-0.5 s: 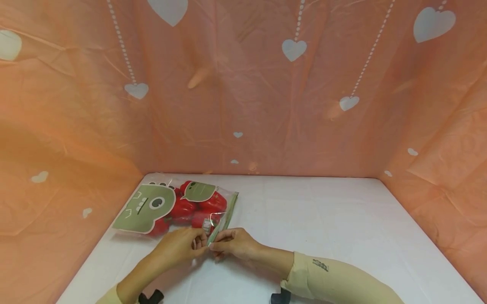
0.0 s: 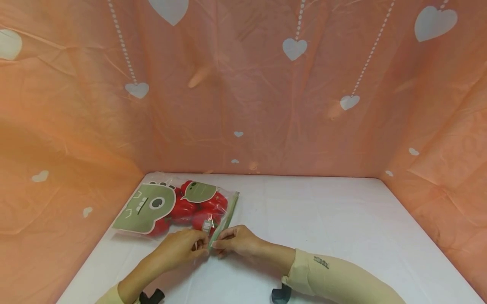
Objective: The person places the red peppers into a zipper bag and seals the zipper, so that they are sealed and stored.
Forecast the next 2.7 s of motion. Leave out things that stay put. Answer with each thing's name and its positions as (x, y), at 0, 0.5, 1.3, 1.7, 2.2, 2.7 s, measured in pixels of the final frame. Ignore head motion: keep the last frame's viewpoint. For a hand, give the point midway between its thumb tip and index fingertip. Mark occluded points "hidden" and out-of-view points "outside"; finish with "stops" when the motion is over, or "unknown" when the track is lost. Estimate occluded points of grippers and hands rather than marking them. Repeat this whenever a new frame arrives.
dinosaur-print zipper bag of red peppers: (179, 209) (179, 209) (181, 209) (181, 209) (185, 208) (191, 207)
right hand: (210, 246) (214, 237) (225, 222) (228, 216) (233, 206) (242, 198)

